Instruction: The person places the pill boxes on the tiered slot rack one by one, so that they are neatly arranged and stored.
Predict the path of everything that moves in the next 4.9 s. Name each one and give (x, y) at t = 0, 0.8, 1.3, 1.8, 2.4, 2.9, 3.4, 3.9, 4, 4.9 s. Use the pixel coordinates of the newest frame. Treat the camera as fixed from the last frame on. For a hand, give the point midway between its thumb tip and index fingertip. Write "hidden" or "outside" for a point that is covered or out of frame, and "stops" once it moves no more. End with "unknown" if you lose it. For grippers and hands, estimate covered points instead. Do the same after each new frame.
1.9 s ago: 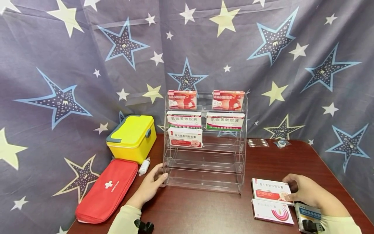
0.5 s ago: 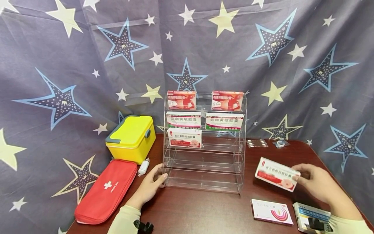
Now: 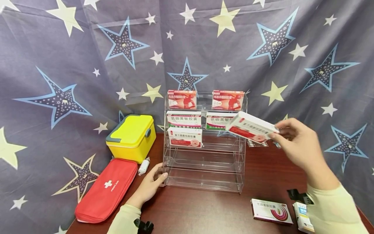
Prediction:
white and red pill box: (252, 128) (222, 137) stops
white and blue pill box: (303, 218) (303, 218) (303, 218) (303, 218) (303, 218) (303, 218) (318, 218) (319, 214) (319, 213) (312, 203)
right hand: (269, 132) (234, 134) (233, 137) (233, 136) (254, 145) (307, 198) (317, 215) unknown

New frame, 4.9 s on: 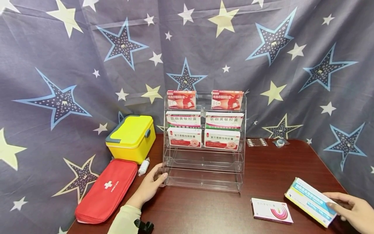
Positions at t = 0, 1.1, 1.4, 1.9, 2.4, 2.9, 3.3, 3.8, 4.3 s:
white and blue pill box: (311, 202) (201, 150) (188, 155) (184, 157) stops
right hand: (319, 196) (207, 149) (194, 152) (190, 155) (189, 155) (192, 154) (226, 159) (268, 193) (275, 205)

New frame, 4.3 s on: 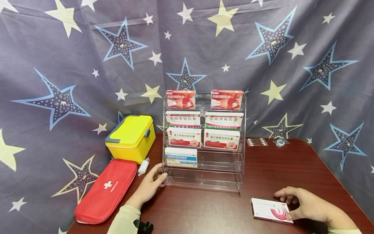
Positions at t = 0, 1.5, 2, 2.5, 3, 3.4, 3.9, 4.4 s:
white pill box with pink swirl: (272, 211) (272, 172) (228, 150) (220, 158) (220, 161) stops
right hand: (275, 205) (284, 172) (240, 150) (230, 157) (229, 160) stops

